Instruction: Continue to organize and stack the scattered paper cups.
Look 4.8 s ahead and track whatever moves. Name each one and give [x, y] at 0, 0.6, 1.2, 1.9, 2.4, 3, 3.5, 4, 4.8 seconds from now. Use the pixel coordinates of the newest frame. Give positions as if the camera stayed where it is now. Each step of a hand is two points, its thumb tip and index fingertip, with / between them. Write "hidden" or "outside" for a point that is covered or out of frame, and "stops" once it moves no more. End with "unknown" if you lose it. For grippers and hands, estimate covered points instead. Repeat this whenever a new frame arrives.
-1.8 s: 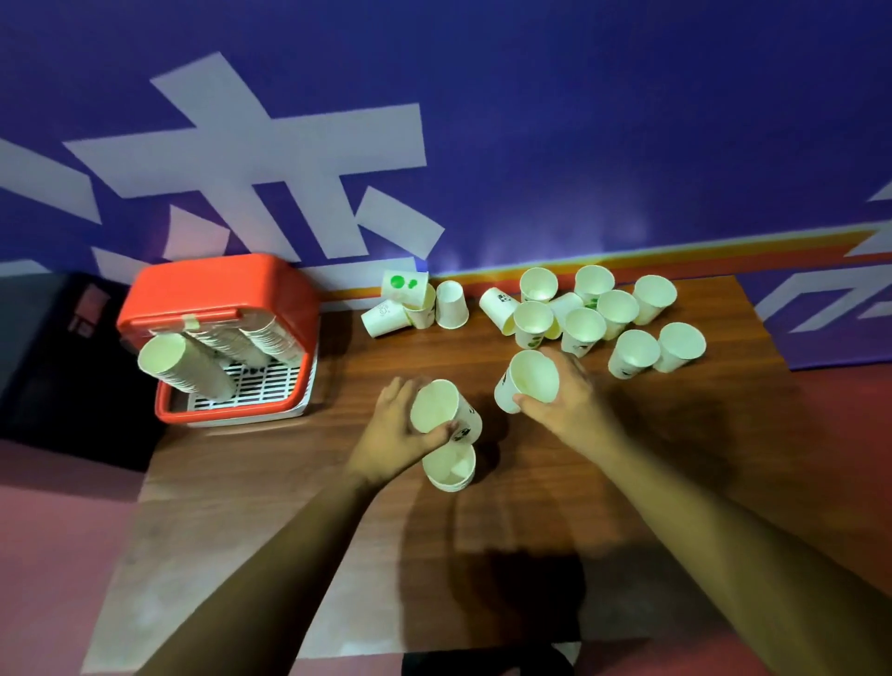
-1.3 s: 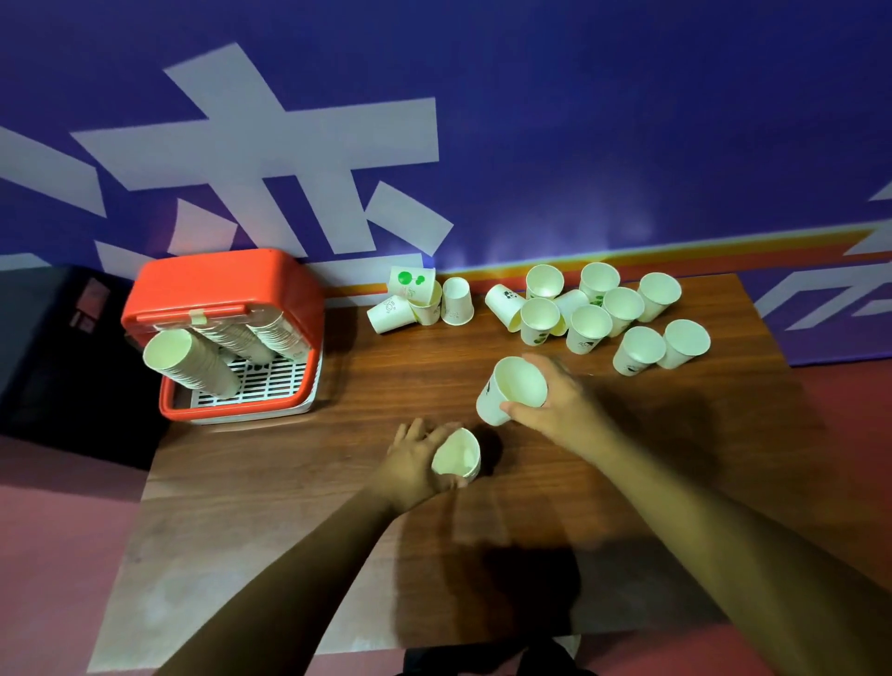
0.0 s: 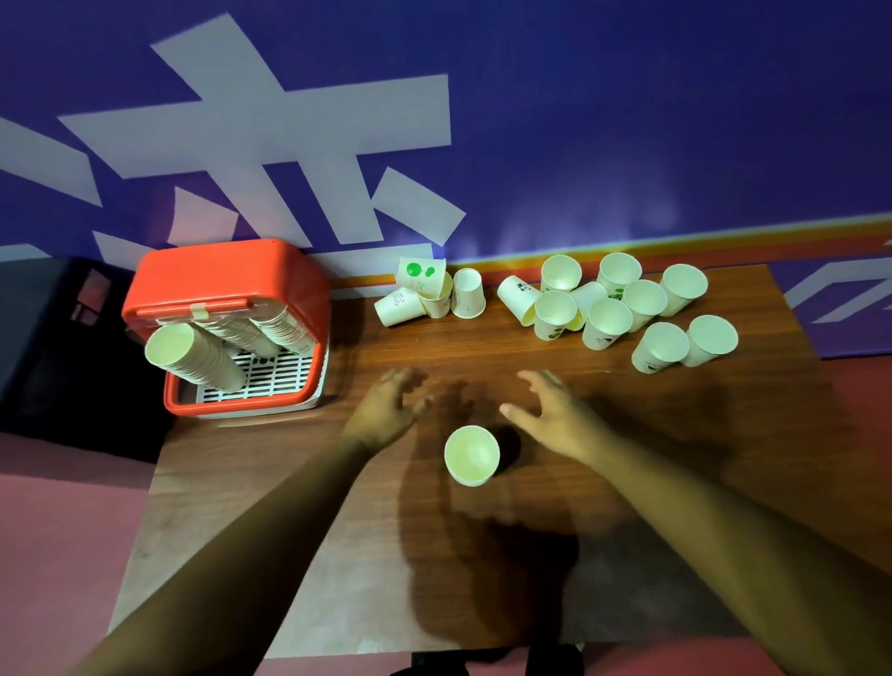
white paper cup with green dots: [421, 275] [421, 275] [413, 281] [395, 315] [403, 331] [419, 363] [411, 368] [451, 383] [469, 445]
white paper cup with grey drawing: [468, 293] [468, 293] [468, 293] [471, 316] [468, 321] [484, 368] [495, 405] [474, 426] hidden
left hand: [432, 398]/[427, 379] [399, 303]/[390, 266] [418, 302]/[404, 271] [405, 325]/[389, 292] [413, 338]/[394, 305] [431, 375]/[420, 336] [421, 376]/[413, 340] [455, 410]/[442, 356] [464, 469]/[459, 418]
right hand: [501, 407]/[517, 370] [460, 296]/[473, 277] [422, 271]/[420, 272] [479, 311]/[471, 293] [490, 324]/[491, 307] [472, 402]/[502, 373] [486, 430]/[502, 387] [457, 461]/[472, 397] [472, 476]/[477, 422]

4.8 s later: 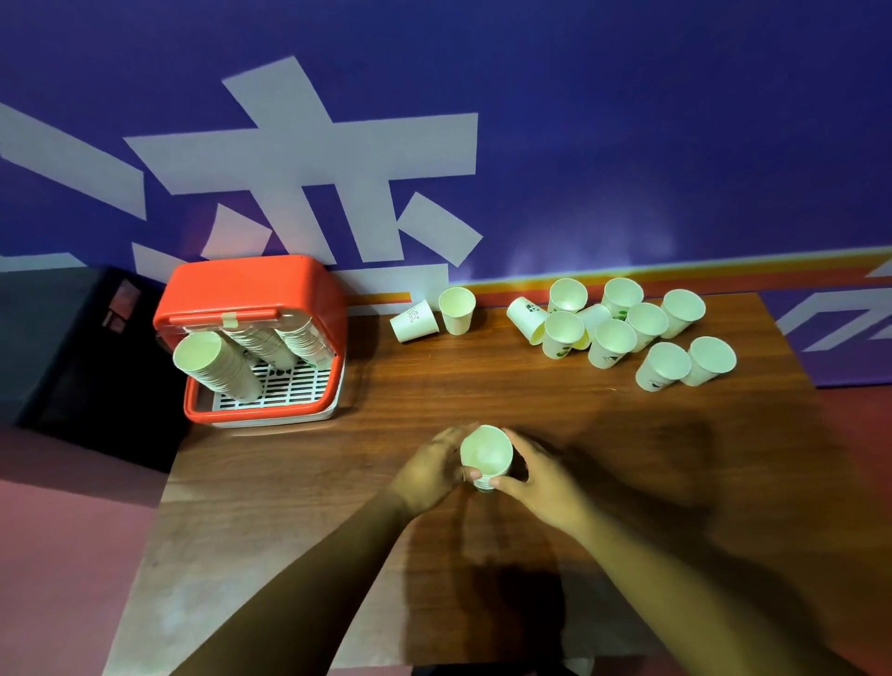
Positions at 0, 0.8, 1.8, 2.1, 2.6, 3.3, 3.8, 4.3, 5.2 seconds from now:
stack of white paper cups: [485, 461] [505, 458] [505, 458] [505, 458] [505, 458] [497, 469] [499, 468] [498, 457] [533, 381]
white paper cup with dark print: [662, 365] [662, 365] [665, 371] [634, 356] [505, 402] [490, 458] hidden hidden hidden
white paper cup: [708, 360] [708, 360] [703, 363] [704, 349] [596, 363] [536, 407] [498, 453] hidden hidden
left hand: [483, 474]/[476, 426] [639, 372]/[628, 344] [691, 380]/[666, 338] [656, 371]/[632, 322] [534, 414]/[508, 375] [515, 494]/[481, 421] [485, 472]/[479, 430] [483, 505]/[475, 442] [551, 387]/[520, 362]
right hand: [491, 480]/[495, 429] [737, 386]/[753, 362] [702, 378]/[717, 343] [701, 364]/[717, 328] [592, 379]/[605, 337] [539, 422]/[547, 372] [501, 480]/[492, 421] [498, 479]/[494, 421] [606, 346]/[615, 330]

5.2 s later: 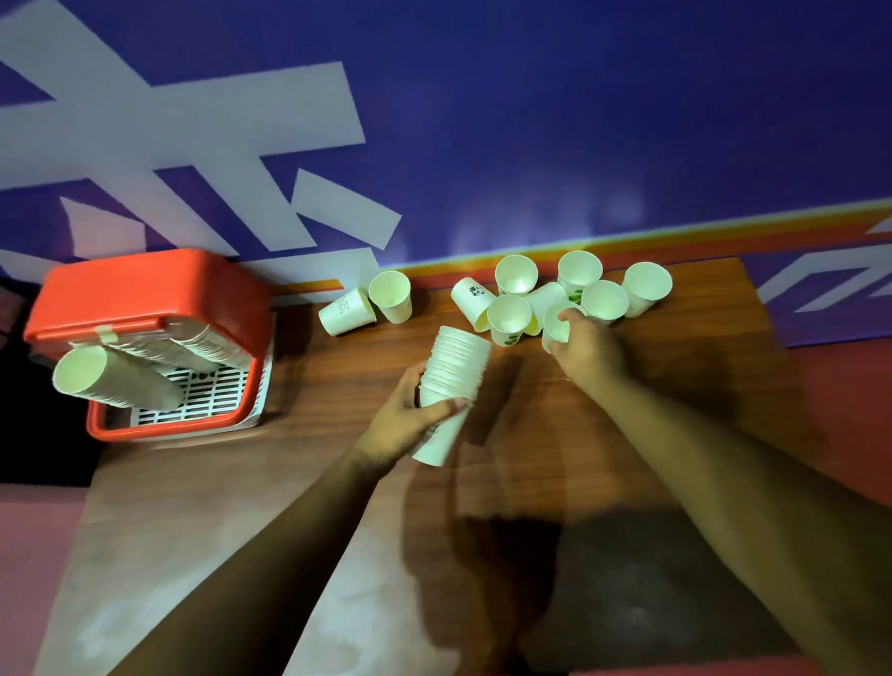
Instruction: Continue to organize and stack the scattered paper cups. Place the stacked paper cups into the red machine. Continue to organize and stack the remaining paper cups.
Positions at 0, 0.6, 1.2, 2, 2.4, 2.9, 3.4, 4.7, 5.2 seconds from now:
stack of white paper cups: [449, 394] [457, 387] [439, 388] [365, 450] [217, 477] [114, 416] [128, 373] [149, 379] [151, 378]
white paper cup with dark print: [560, 325] [528, 332] hidden hidden hidden hidden hidden hidden hidden
left hand: [465, 405]/[443, 367] [468, 415]/[447, 365] [450, 422]/[425, 375] [389, 492]/[354, 425] [242, 521]/[210, 461] [139, 452]/[128, 398] [132, 417]/[125, 382] [121, 397]/[88, 366] [117, 396]/[84, 367]
right hand: [550, 339]/[562, 318] [552, 325]/[553, 329] [517, 334]/[518, 328] [386, 395]/[372, 370] [217, 431]/[238, 392] [122, 435]/[118, 397] [144, 402]/[144, 347] [145, 408]/[171, 358] [152, 408]/[172, 358]

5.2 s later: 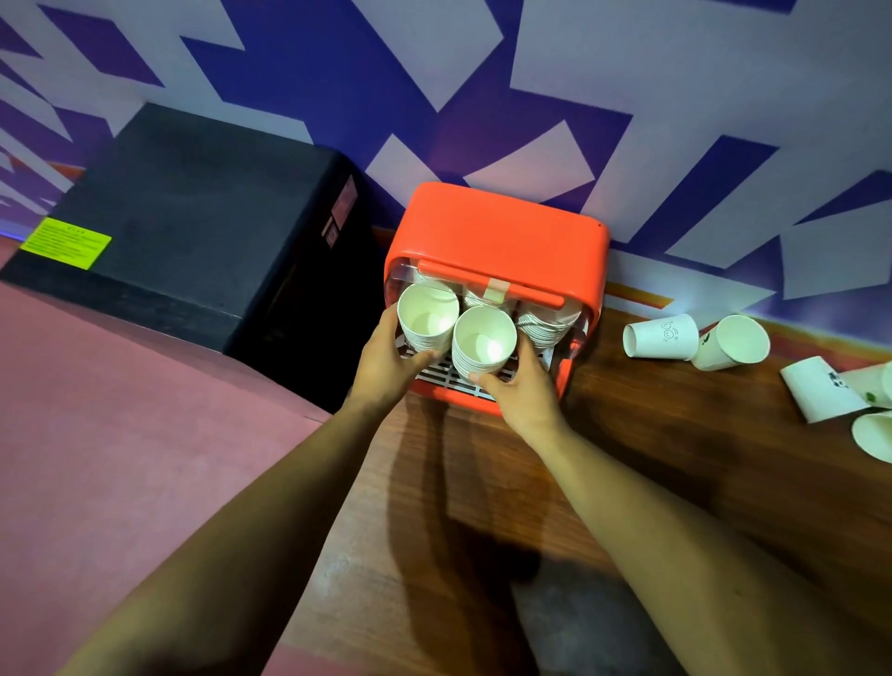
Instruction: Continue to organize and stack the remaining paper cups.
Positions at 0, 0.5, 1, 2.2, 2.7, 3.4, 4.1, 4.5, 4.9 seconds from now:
white paper cup with grey drawing: [661, 337] [661, 337] [661, 337] [672, 372] [732, 440] [803, 513] stops
white paper cup: [732, 343] [732, 343] [732, 343] [731, 361] [844, 417] [814, 509] hidden hidden hidden
white paper cup with panda print: [822, 389] [822, 389] [822, 389] [822, 389] [822, 389] [822, 389] [827, 398] [794, 422] [813, 413]
white paper cup with grey drawing: [874, 435] [874, 435] [874, 435] [874, 435] [874, 435] [874, 435] [883, 424] [854, 437] [855, 451]
left hand: [447, 351]/[413, 301] [443, 363]/[413, 309] [494, 456]/[475, 440] [685, 393]/[669, 345] [743, 477]/[737, 420] [811, 537]/[798, 489] [824, 401]/[853, 369] [813, 415]/[847, 399] [860, 447]/[845, 384]
right hand: [473, 377]/[503, 328] [472, 380]/[501, 332] [635, 429]/[641, 400] [750, 387]/[748, 376] [875, 442]/[882, 443] [819, 551]/[850, 502] outside outside outside

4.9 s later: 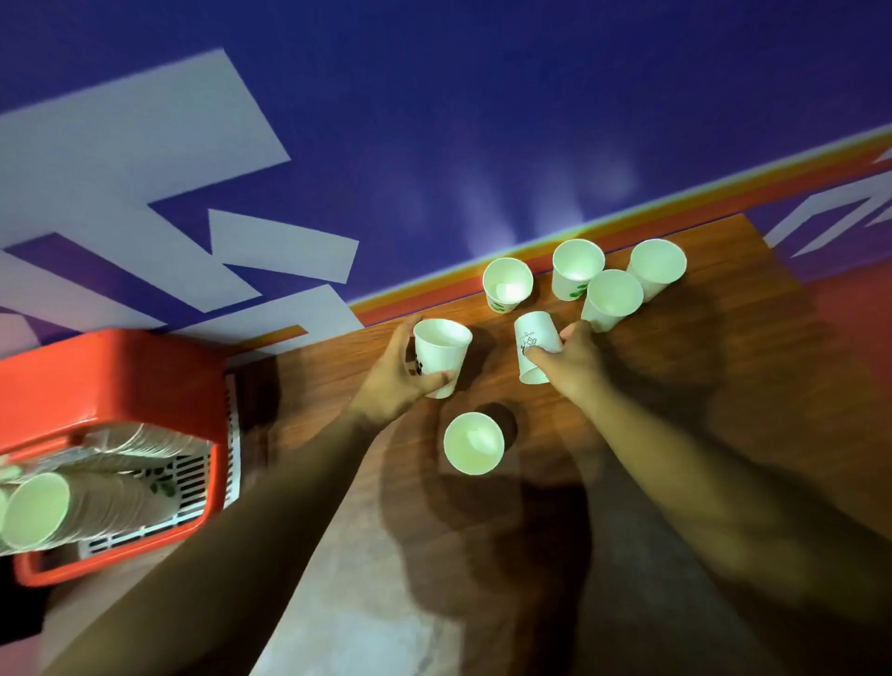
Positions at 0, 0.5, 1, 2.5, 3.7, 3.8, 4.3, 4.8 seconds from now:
white paper cup with grey drawing: [474, 443] [474, 443] [478, 451] [501, 482] stops
white paper cup with panda print: [440, 355] [472, 422] [478, 444] hidden hidden hidden hidden hidden
white paper cup with green print: [507, 284] [507, 284] [507, 284] [507, 284] [458, 342] [450, 350] [433, 401] [498, 475]
white paper cup with grey drawing: [538, 346] [548, 388] [524, 406] hidden hidden hidden hidden hidden
white paper cup: [610, 298] [610, 298] [610, 298] [610, 298] [546, 378] [530, 399] [501, 476] hidden
left hand: [454, 375]/[429, 323] [479, 468]/[465, 397] [482, 487]/[467, 411] [492, 325]/[479, 294] [445, 338]/[444, 344] [429, 347]/[429, 353] [414, 410]/[401, 397] [493, 508]/[488, 443]
right hand: [528, 349]/[563, 331] [547, 387]/[575, 373] [523, 404]/[550, 376] [614, 339]/[639, 311] [557, 394]/[567, 395] [535, 425]/[542, 405] [499, 532]/[504, 443] [536, 485]/[532, 443]

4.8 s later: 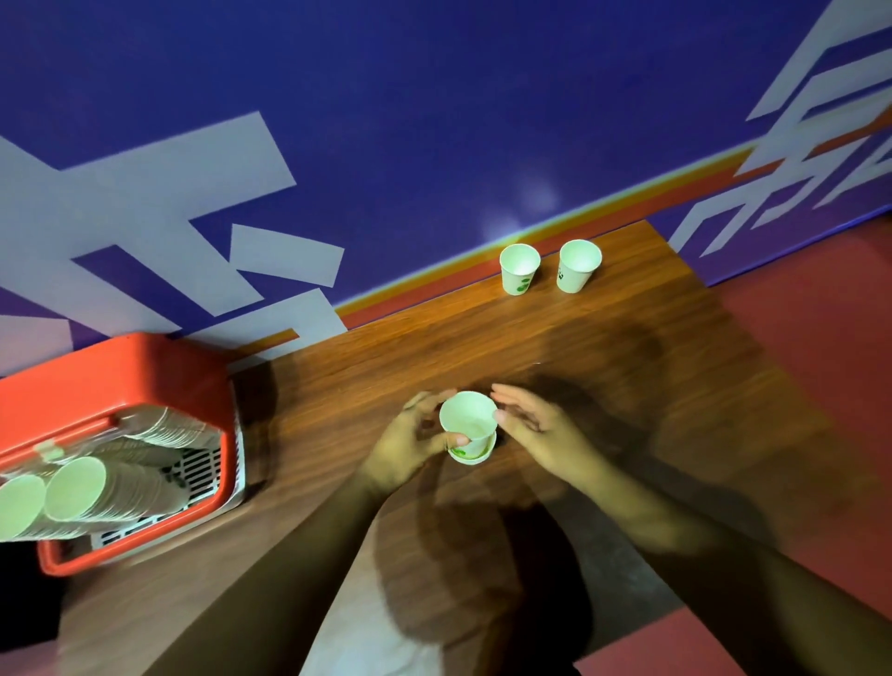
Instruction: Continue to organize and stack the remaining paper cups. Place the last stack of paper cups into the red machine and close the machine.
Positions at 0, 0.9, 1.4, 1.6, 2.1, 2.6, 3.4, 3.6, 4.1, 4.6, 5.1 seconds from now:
white paper cup with grey drawing: [471, 447] [471, 447] [471, 447] [471, 447] [471, 447] [471, 447] [482, 450] [481, 449] [378, 448] [187, 500] [173, 466]
white paper cup with green print: [519, 268] [519, 268] [517, 274] [517, 269] [476, 337] [468, 426] hidden hidden hidden hidden hidden
white paper cup with panda print: [577, 265] [577, 265] [576, 267] [569, 264] [534, 314] [523, 345] [482, 445] hidden hidden hidden hidden
left hand: [465, 441]/[457, 396] [511, 283]/[503, 262] [510, 288]/[505, 279] [511, 278]/[502, 277] [463, 349]/[458, 351] [479, 456]/[463, 397] [465, 486]/[457, 430] [465, 484]/[458, 435] [367, 480]/[351, 430] [157, 551]/[148, 512] [68, 543]/outside
right hand: [496, 419]/[491, 391] [592, 287]/[601, 265] [590, 286]/[588, 274] [579, 282]/[582, 277] [543, 330]/[555, 329] [530, 358]/[553, 310] [488, 485]/[476, 416] [488, 488]/[476, 418] [389, 483]/[376, 423] [173, 553]/[174, 480] [149, 514]/[169, 446]

